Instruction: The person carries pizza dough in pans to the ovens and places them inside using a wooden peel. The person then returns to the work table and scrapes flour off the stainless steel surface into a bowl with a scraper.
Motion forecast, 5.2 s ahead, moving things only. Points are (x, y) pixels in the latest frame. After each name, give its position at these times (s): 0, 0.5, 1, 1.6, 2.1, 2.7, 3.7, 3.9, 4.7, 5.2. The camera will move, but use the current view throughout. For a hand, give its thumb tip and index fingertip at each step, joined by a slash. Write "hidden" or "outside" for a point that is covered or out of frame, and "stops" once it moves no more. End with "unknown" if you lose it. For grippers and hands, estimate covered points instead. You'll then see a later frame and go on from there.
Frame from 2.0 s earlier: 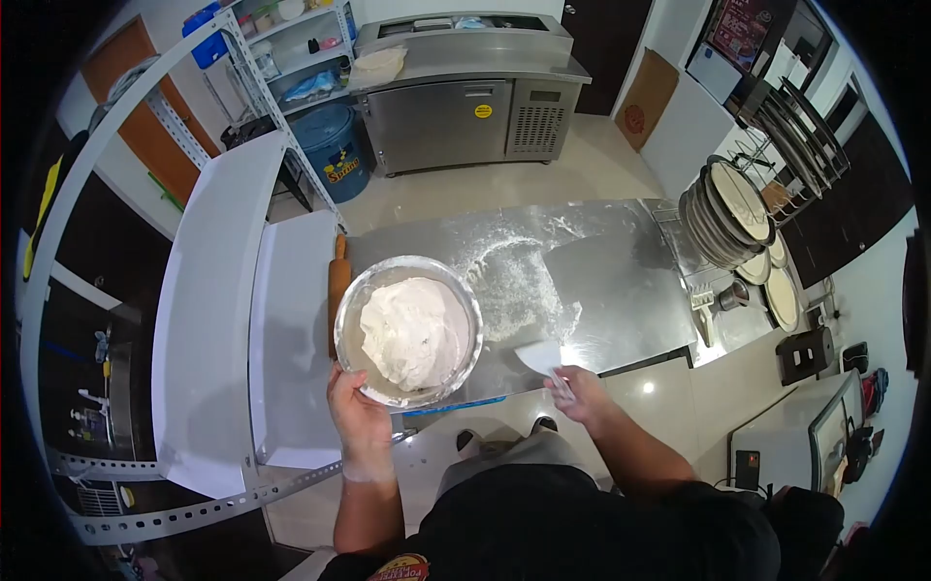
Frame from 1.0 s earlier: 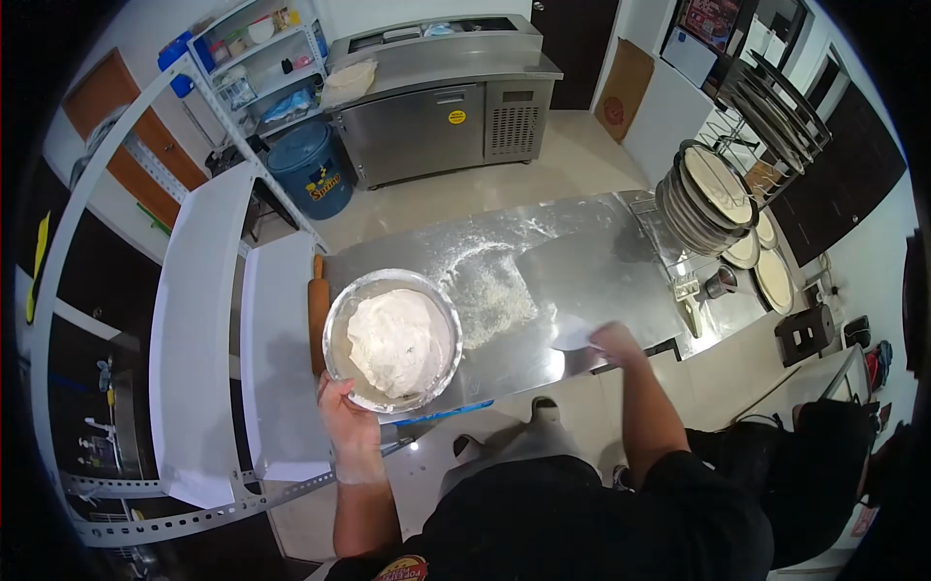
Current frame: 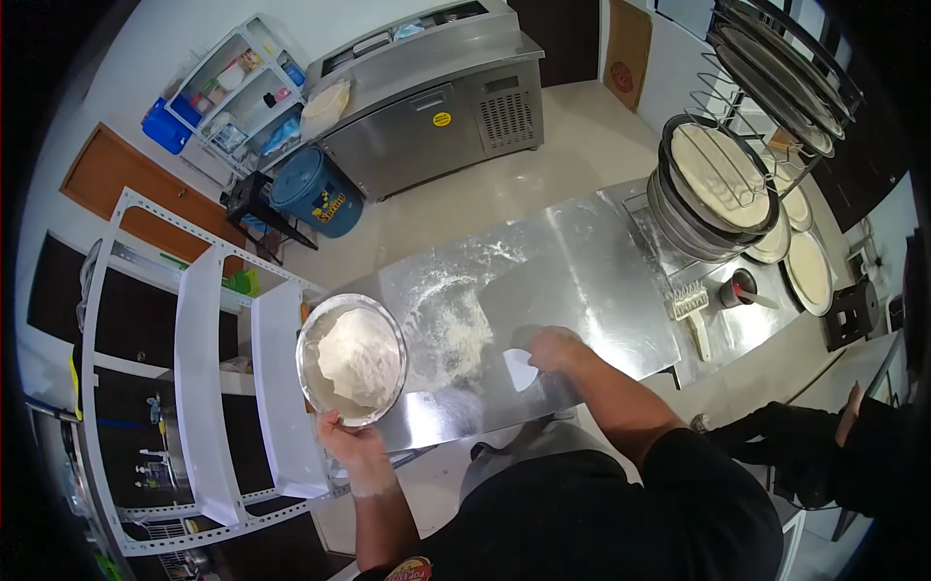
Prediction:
metal bowl of flour: (352, 360) (328, 402) (312, 415) (339, 349) (453, 297) (372, 341) (320, 390) (310, 392) (382, 288) (585, 223)
wide-blade scraper: (522, 367) (489, 386) (500, 359) (515, 347) (614, 232) (516, 251) (537, 270) (471, 298) (489, 307) (644, 308)
left hand: (333, 410)/(329, 383) (298, 441)/(295, 419) (281, 449)/(280, 433) (309, 393)/(305, 374) (416, 345)/(408, 332) (355, 395)/(347, 385) (296, 428)/(292, 418) (286, 430)/(283, 413) (343, 327)/(342, 308) (555, 231)/(551, 230)
right hand: (549, 353)/(553, 346) (509, 394)/(516, 390) (516, 381)/(525, 380) (535, 349)/(544, 347) (620, 209)/(620, 211) (529, 235)/(530, 230) (535, 264)/(538, 260) (474, 280)/(477, 277) (503, 287)/(504, 288) (663, 316)/(663, 329)

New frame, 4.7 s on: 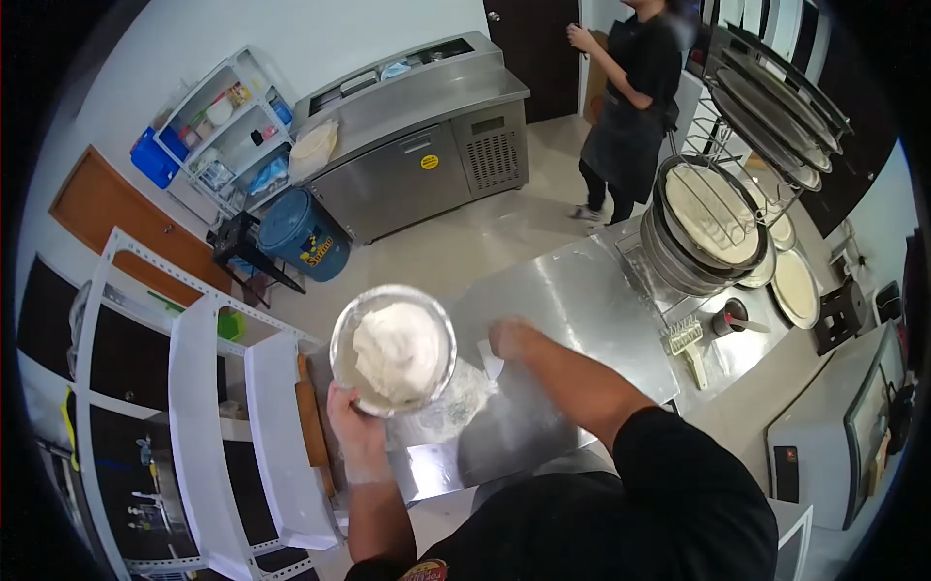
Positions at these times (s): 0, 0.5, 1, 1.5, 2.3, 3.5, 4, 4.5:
metal bowl of flour: (393, 350) (583, 269) (589, 266) (589, 266) (589, 266) (589, 266) (589, 266) hidden
wide-blade scraper: (492, 357) (642, 351) (559, 329) (357, 399) (288, 420) stops
left hand: (357, 391)/(353, 371) (556, 281)/(552, 280) (459, 372)/(457, 361) (331, 513)/(331, 496) (295, 511)/(287, 492) outside outside outside
right hand: (506, 339)/(507, 339) (663, 356)/(664, 368) (588, 333)/(590, 343) (365, 416)/(365, 418) (300, 445)/(298, 458) outside outside outside

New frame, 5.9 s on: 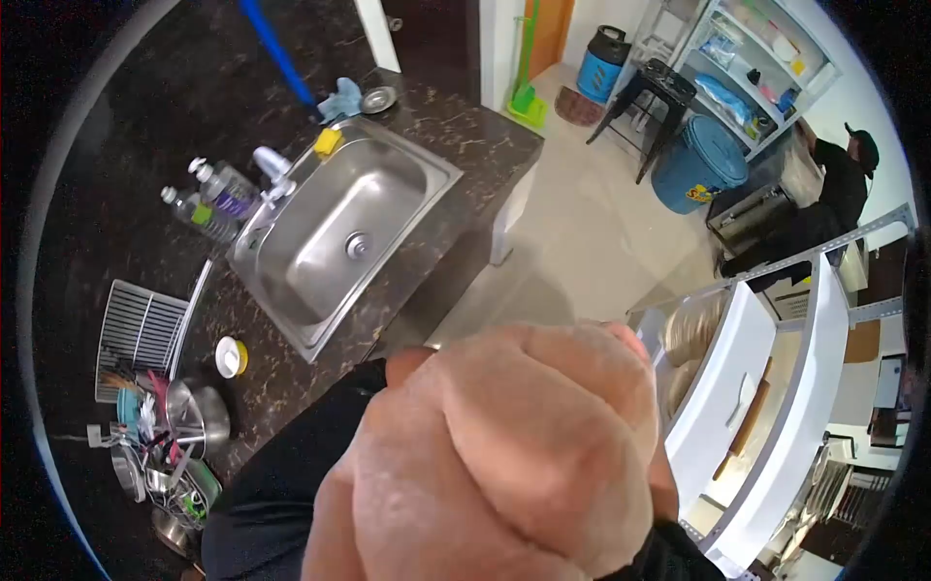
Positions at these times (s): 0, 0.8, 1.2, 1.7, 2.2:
left hand: (385, 546)/(381, 538) outside/(667, 6) outside/(705, 1) (673, 7)/(675, 5) outside
right hand: (612, 364)/(599, 332) (684, 141)/(675, 123) (701, 101)/(691, 93) (669, 36)/(663, 35) outside

